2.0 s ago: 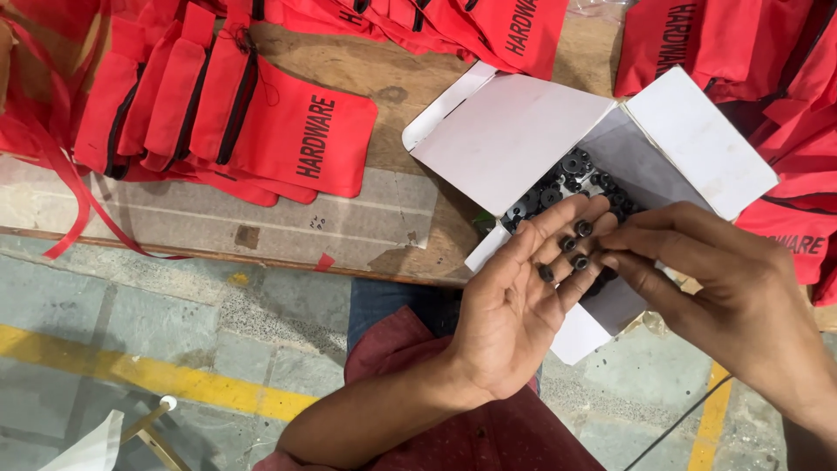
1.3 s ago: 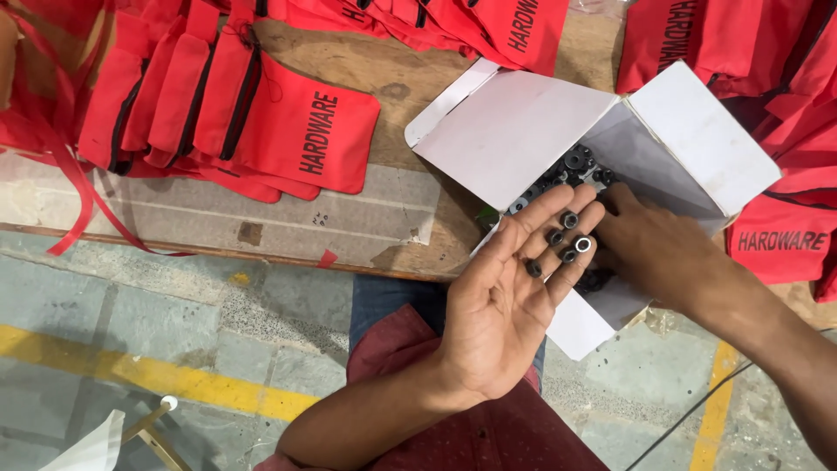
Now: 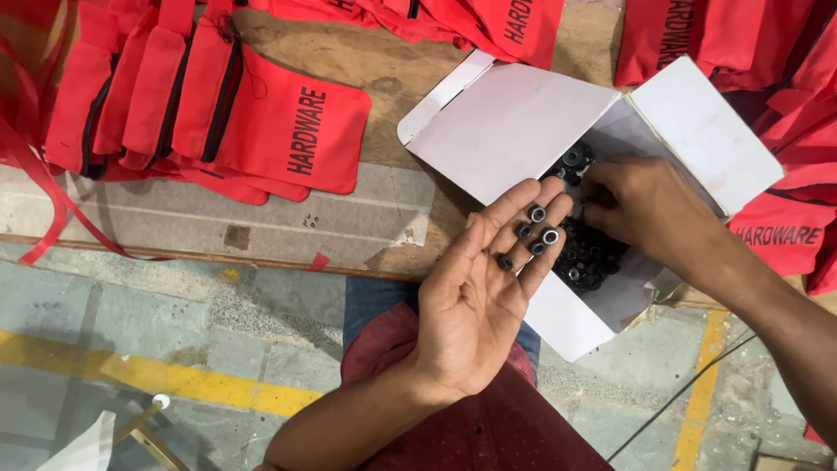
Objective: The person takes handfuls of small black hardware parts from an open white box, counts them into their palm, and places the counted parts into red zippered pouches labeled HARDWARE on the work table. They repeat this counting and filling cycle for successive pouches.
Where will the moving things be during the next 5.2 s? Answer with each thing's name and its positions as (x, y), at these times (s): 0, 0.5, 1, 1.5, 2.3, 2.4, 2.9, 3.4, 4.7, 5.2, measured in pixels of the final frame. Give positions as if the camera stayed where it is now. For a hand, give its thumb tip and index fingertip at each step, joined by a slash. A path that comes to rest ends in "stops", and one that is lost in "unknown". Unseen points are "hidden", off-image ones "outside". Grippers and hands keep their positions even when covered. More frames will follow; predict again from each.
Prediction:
left hand: (468, 217)/(535, 184) (471, 216)/(536, 185) (471, 215)/(534, 184) (467, 217)/(531, 185) (467, 216)/(531, 184) (466, 216)/(531, 184) (464, 215)/(537, 181) (465, 216)/(547, 179) (457, 212)/(548, 170) (458, 212)/(548, 168)
right hand: (589, 214)/(588, 191) (572, 212)/(566, 194) (579, 207)/(579, 202) (665, 186)/(646, 183) (563, 224)/(573, 213) (563, 222)/(571, 204) (612, 271)/(597, 232) (649, 233)/(599, 179) (595, 301)/(558, 274) (592, 294)/(544, 263)

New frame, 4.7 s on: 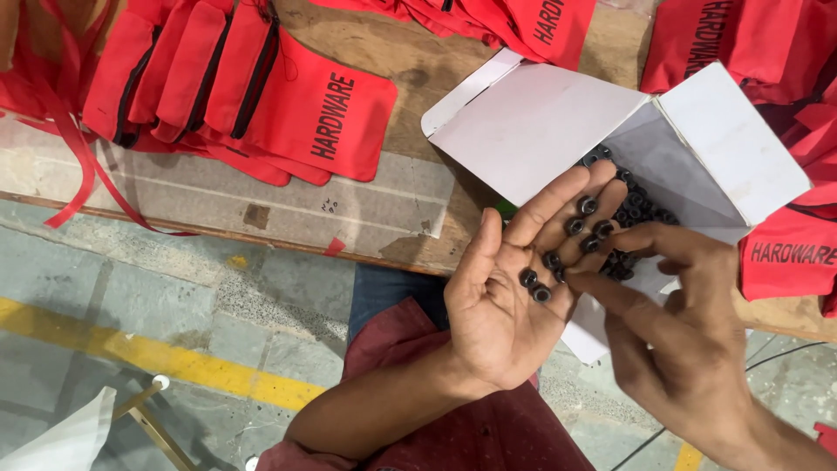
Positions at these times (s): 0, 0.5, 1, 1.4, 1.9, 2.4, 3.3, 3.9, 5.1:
handful of small black nuts: (566, 250) (568, 249) (570, 248) (569, 248) (578, 245) (613, 243) (628, 244) (626, 249) (613, 243)
left hand: (487, 207)/(582, 170) (487, 207)/(583, 169) (492, 207)/(586, 172) (491, 205)/(585, 168) (505, 203)/(594, 166) (540, 196)/(633, 164) (554, 198)/(648, 166) (552, 199)/(647, 170) (542, 197)/(633, 167)
right hand: (617, 307)/(583, 277) (614, 300)/(569, 266) (608, 303)/(561, 279) (650, 271)/(639, 251) (693, 263)/(709, 212) (763, 266)/(680, 205) (751, 269)/(673, 205) (746, 267)/(670, 206) (729, 256)/(656, 201)

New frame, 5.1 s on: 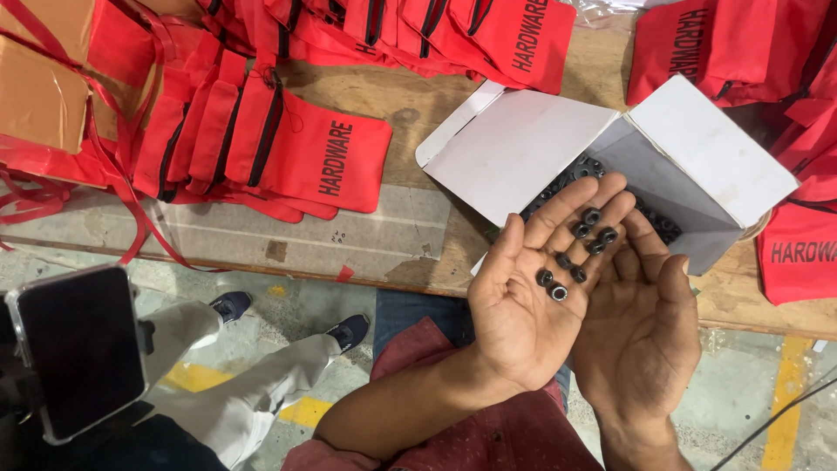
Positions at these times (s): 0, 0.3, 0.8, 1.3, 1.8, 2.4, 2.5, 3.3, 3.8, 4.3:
handful of small black nuts: (577, 254) (579, 254) (598, 258) (612, 261) (605, 267) hidden hidden hidden hidden hidden
red zippered HARDWARE pouch: hidden hidden hidden outside outside (529, 175) (546, 192) (499, 183) (458, 156) (481, 127)
left hand: (508, 215)/(591, 183) (509, 215)/(592, 184) (685, 236)/(708, 225) outside outside (562, 29)/(634, 23) (548, 83)/(634, 64) (568, 150)/(571, 105) (443, 68)/(424, 42) (445, 144)/(467, 114)
right hand: (694, 262)/(628, 212) (694, 262)/(629, 213) (653, 263)/(615, 246) (633, 244)/(614, 227) (621, 245)/(592, 232) (732, 171)/(691, 149) (667, 141)/(635, 119) (569, 141)/(556, 161) (563, 142)/(554, 155) (602, 112)/(577, 134)

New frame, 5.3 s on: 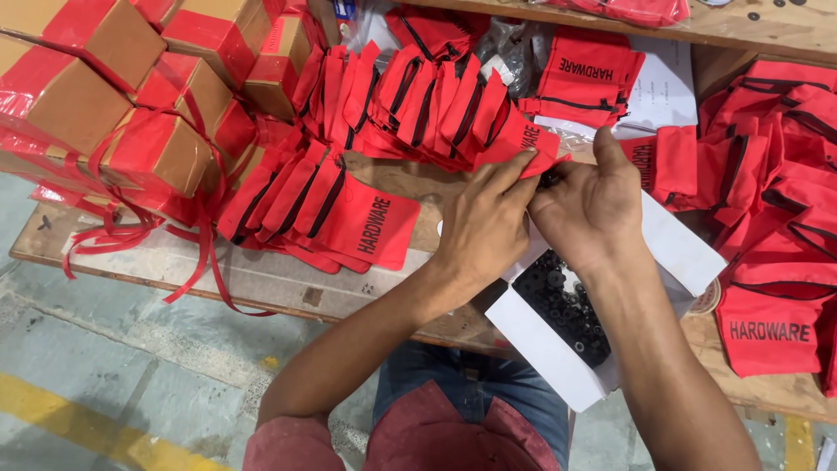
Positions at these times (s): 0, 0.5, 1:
left hand: (514, 205)/(538, 163) (519, 212)/(534, 161) (507, 198)/(515, 164)
right hand: (608, 128)/(536, 124) (631, 109)/(530, 134) (612, 200)/(594, 176)

